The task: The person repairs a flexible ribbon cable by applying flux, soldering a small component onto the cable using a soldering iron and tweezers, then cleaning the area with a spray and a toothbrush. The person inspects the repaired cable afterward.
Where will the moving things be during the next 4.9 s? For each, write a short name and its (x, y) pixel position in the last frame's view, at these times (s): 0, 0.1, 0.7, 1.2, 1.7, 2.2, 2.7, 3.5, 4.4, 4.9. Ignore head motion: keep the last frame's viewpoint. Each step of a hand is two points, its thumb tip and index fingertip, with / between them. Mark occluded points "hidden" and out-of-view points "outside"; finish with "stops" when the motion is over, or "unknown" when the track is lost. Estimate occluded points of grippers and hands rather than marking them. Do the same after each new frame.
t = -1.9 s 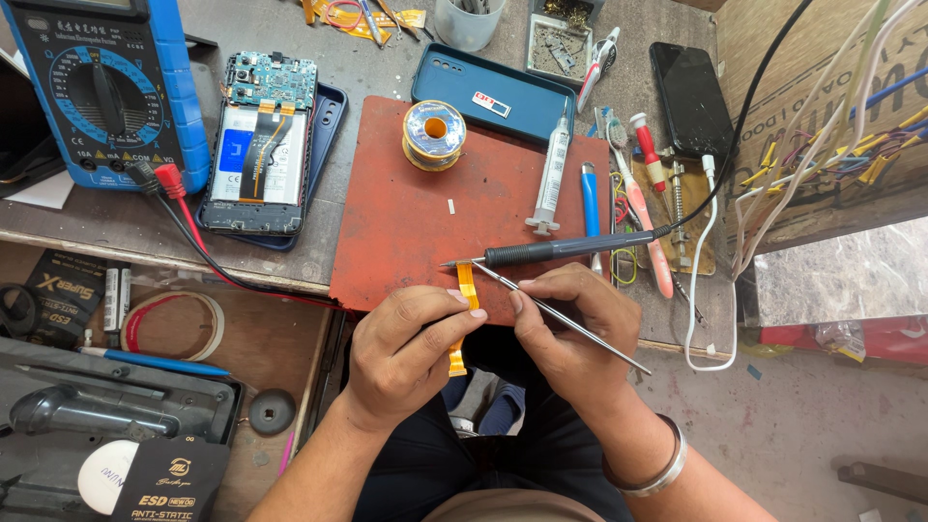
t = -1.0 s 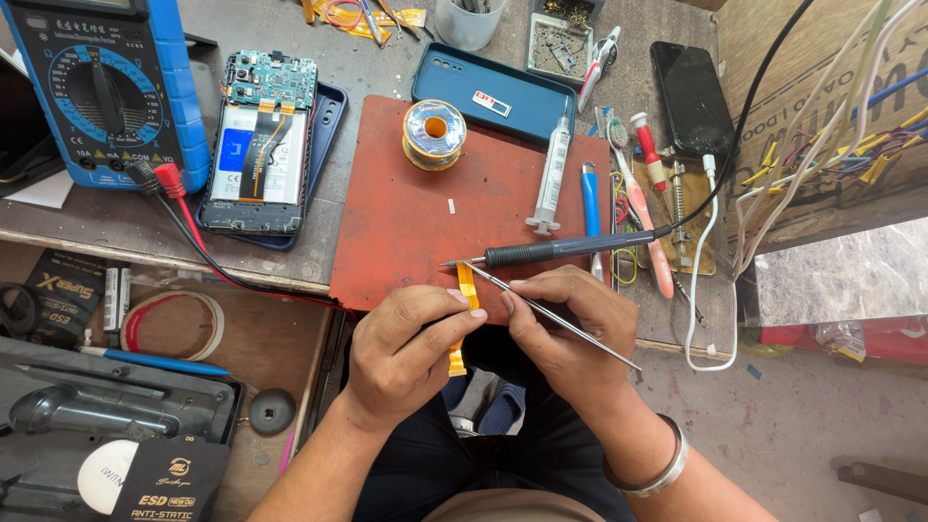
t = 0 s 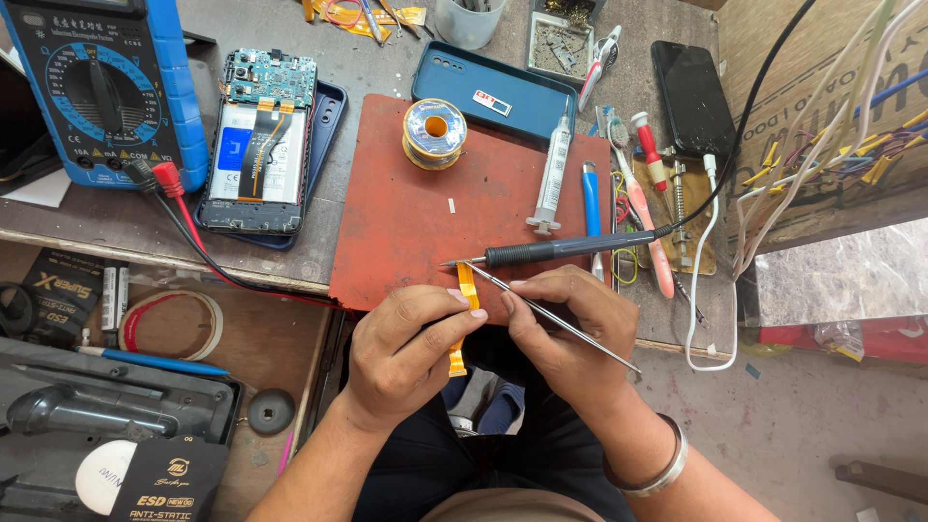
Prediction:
metal tweezers: (552, 316) (552, 316) (555, 317) (559, 315) (561, 313) (561, 315) (561, 315) (561, 317) (570, 311) (582, 303)
right hand: (508, 297)/(519, 287) (508, 297)/(518, 287) (512, 295)/(521, 286) (515, 295)/(525, 285) (517, 292)/(527, 282) (517, 292)/(528, 283) (517, 290)/(528, 283) (516, 294)/(526, 287) (526, 289)/(537, 279) (539, 283)/(550, 275)

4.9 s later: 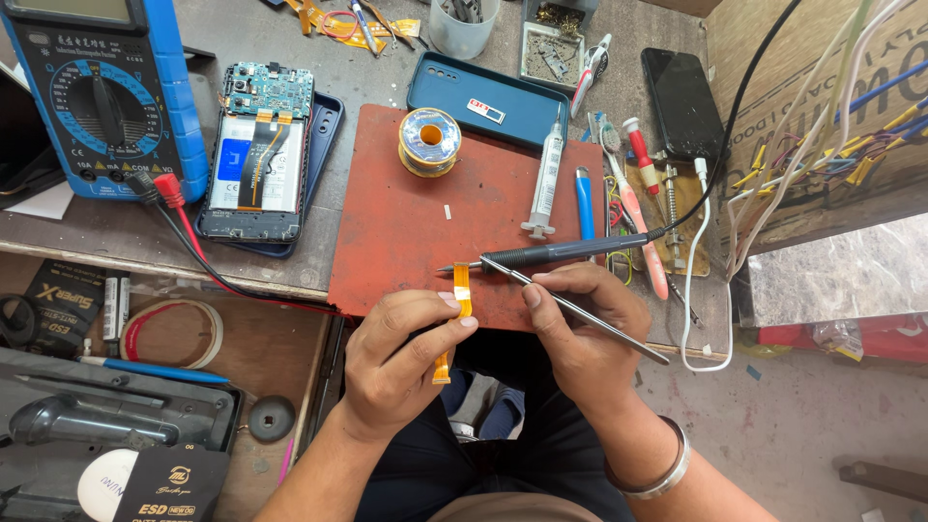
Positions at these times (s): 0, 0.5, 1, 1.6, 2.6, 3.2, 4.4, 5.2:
orange flexible ribbon cable: (463, 309) (456, 316) (440, 311) (434, 313) (408, 309) hidden (358, 276) (374, 305)
metal tweezers: (574, 309) (577, 307) (579, 309) (579, 309) (580, 310) (579, 310) (573, 310) (592, 301)
left hand: (463, 324)/(470, 318) (454, 326)/(456, 329) (441, 314)/(440, 320) (432, 319)/(436, 319) (415, 311)/(400, 303) (372, 306)/(388, 292) (366, 287)/(391, 266) (365, 302)/(388, 291)
right hand: (532, 290)/(542, 282) (537, 288)/(545, 280) (538, 289)/(547, 281) (539, 290)/(547, 282) (538, 289)/(546, 280) (537, 290)/(547, 281) (529, 289)/(540, 281) (550, 284)/(557, 278)

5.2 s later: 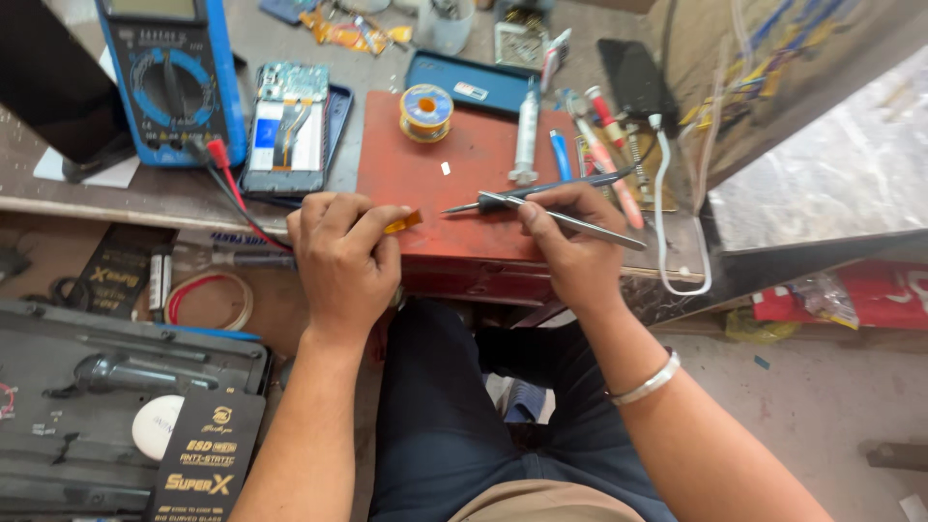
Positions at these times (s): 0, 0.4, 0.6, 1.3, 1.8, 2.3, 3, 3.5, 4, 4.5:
orange flexible ribbon cable: (392, 226) (400, 230) (398, 228) (396, 219) (394, 215) (397, 214) (398, 214) (405, 210) (386, 212) (419, 196)
metal tweezers: (563, 219) (612, 226) (592, 187) (660, 47) outside (603, 37) (643, 118) (579, 149) (589, 154) (589, 154)
dark-handled soldering iron: (539, 191) (539, 191) (527, 204) (606, 15) outside outside outside stops
left hand: (385, 226)/(402, 213) (384, 230)/(393, 233) (383, 231)/(393, 229) (379, 225)/(391, 219) (381, 220)/(391, 213) (381, 221)/(391, 212) (380, 218)/(393, 213) (388, 222)/(399, 208) (371, 219)/(378, 205) (408, 210)/(409, 202)
right hand: (528, 208)/(534, 205) (582, 192)/(566, 176) (566, 196)/(569, 173) (638, 39)/(651, 37) outside outside (618, 166)/(622, 191) (598, 128)/(609, 125) unknown

